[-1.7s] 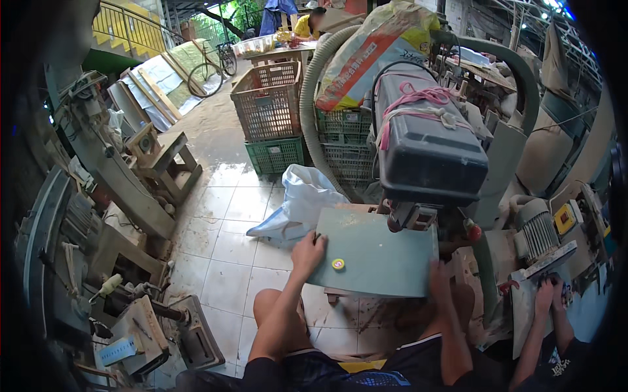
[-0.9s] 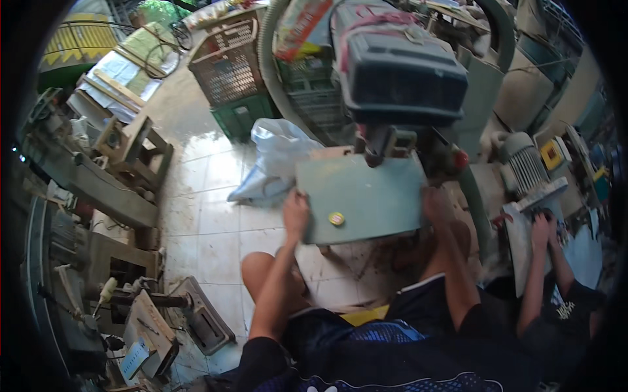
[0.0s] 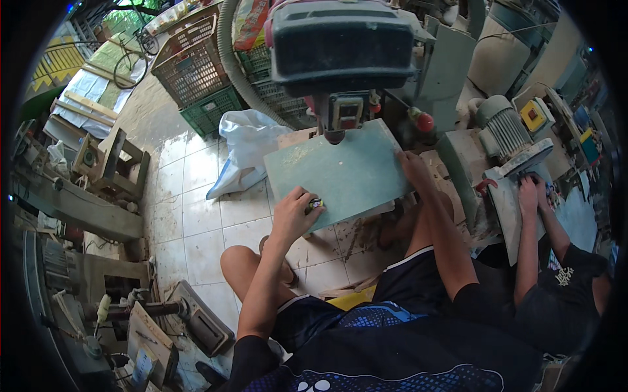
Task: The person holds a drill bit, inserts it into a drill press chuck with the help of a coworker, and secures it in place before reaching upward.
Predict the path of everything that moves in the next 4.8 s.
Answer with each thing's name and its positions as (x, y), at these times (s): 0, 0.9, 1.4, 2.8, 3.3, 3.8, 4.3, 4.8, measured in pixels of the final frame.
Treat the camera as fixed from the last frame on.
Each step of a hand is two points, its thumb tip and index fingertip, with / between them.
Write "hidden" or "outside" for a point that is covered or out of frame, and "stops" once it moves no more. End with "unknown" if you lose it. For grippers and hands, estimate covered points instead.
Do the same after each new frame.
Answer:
green rectangular board: (339, 174) (325, 178) (335, 177) (333, 178) stops
small yellow-topped tape roll: (316, 204) (282, 187) (268, 180) hidden hidden hidden (315, 185) (315, 185)
dark drill bit: (262, 186) (241, 182) (279, 175) (326, 157) (325, 154) (324, 153) (331, 147) (342, 139)
left hand: (324, 209)/(316, 197) (243, 176)/(240, 174) (290, 175)/(280, 168) (326, 152)/(326, 147) (325, 152)/(325, 145) (324, 152)/(324, 145) (334, 148)/(332, 142) (342, 147)/(339, 138)
right hand: (399, 151)/(401, 157) (390, 169)/(394, 176) (397, 162)/(401, 167) (382, 167)/(389, 172) (381, 167)/(387, 172) (385, 161)/(392, 143) (378, 140)/(366, 134) (374, 127)/(363, 115)

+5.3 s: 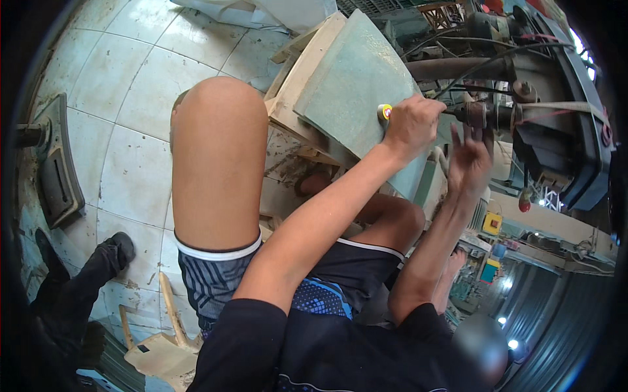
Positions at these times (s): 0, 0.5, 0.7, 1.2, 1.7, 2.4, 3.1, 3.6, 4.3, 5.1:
left hand: (434, 115)/(441, 109) (435, 122)/(443, 113) (436, 123)/(444, 114) (436, 122)/(445, 114) (438, 119)/(443, 112) (459, 124)/(462, 109) (459, 127)/(460, 109) (443, 119)/(445, 109) (443, 125)/(446, 118) (445, 119)/(449, 114)
right hand: (475, 140)/(483, 119) (478, 141)/(485, 123) (479, 140)/(488, 123) (475, 146)/(480, 122) (479, 131)/(483, 101) (475, 129)/(479, 112) (515, 174)/(489, 133) (483, 170)/(463, 159) (462, 167)/(447, 158) (489, 144)/(487, 121)

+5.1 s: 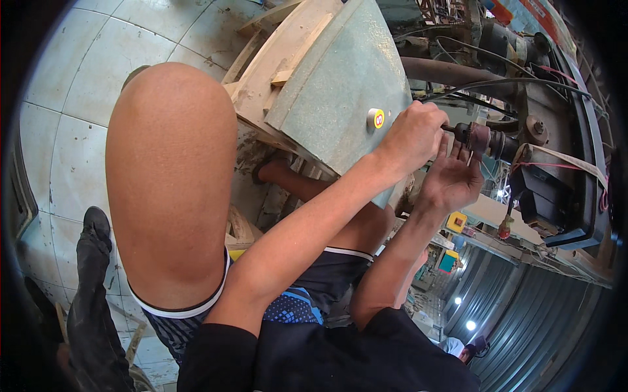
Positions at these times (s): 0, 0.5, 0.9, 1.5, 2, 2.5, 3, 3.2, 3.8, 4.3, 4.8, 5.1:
drill press chuck: (475, 137) (473, 136) (473, 136) (473, 136) (472, 135) (472, 136) (467, 133) (460, 127) (447, 111) (447, 108) hidden hidden
left hand: (438, 129)/(442, 124) (438, 129)/(439, 125) (443, 131)/(446, 126) (442, 131)/(450, 121) (448, 141)/(452, 122) (450, 141)/(454, 122) (444, 140)/(449, 119) (441, 138)/(449, 113) (414, 107)/(412, 102) (419, 101)/(408, 96) (401, 88)/(401, 69) (397, 89)/(407, 73)
right hand: (479, 164)/(481, 139) (465, 159)/(459, 136) (438, 156)/(429, 133) (437, 152)/(428, 130) (483, 136)/(484, 130) (486, 152)/(488, 134) (478, 146)/(494, 137) (473, 145)/(487, 132) (452, 99)/(455, 98) (448, 93)/(454, 91) (438, 87)/(447, 95) (441, 102)/(447, 77)

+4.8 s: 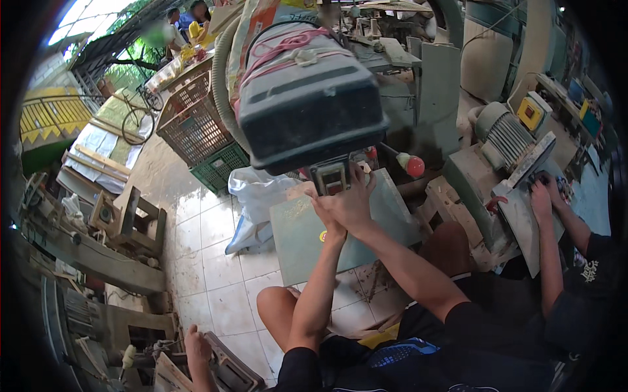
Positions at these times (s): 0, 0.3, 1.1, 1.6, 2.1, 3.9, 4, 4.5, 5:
metal chuck key: hidden hidden (365, 168) (349, 170) hidden (369, 205) (360, 208) (351, 196) (382, 181)
left hand: (340, 190)/(329, 183) (341, 192)/(333, 180) (326, 204)/(315, 192) (317, 196)/(310, 183) (321, 193)/(318, 186) (333, 190)/(326, 180) (332, 188)/(323, 179) (330, 189)/(326, 179) (330, 188)/(326, 183)
right hand: (314, 194)/(333, 171) (315, 203)/(311, 183) (368, 171)/(366, 172) (351, 179)/(349, 176) (340, 158)/(340, 148) (368, 208)/(366, 206) (358, 211)/(355, 211) (348, 204)/(350, 202) (373, 176)/(369, 175)

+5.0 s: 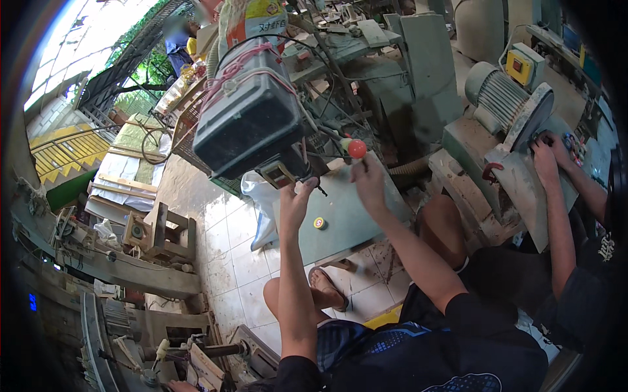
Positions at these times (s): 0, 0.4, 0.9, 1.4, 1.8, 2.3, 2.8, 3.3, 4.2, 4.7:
metal chuck key: (364, 165) (377, 136) (333, 174) (327, 179) (325, 185) (332, 169) (331, 178) (330, 182) (323, 187) (322, 183)
right hand: (354, 161)/(351, 161) (377, 133)/(374, 139) (334, 182)/(334, 177) (329, 187)/(332, 181) (324, 189)/(328, 184) (334, 165)/(332, 174) (339, 168)/(332, 176) (335, 186)/(333, 180) (322, 193)/(324, 187) (320, 184)/(323, 187)

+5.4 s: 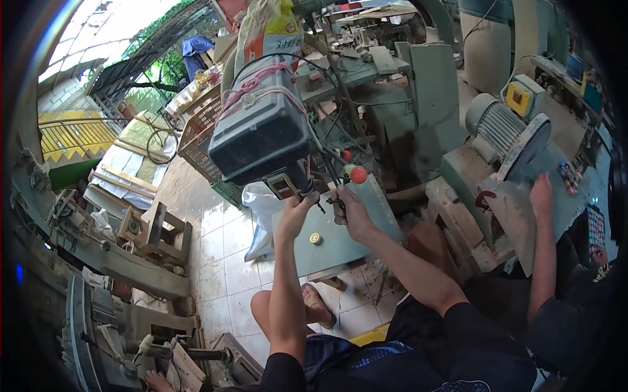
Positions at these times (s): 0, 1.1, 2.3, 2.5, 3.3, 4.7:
metal chuck key: (335, 199) (328, 195) (348, 197) (340, 194) (328, 202) (332, 196)
left hand: (317, 195)/(317, 185) (316, 199)/(314, 193) (328, 195)/(325, 181) (329, 188)/(323, 178) (317, 200)/(318, 198) (321, 201)/(317, 190)
right hand: (342, 187)/(336, 199) (330, 196)/(325, 200) (353, 184)/(347, 195) (342, 194)/(340, 203) (334, 203)/(329, 205) (337, 184)/(331, 193)

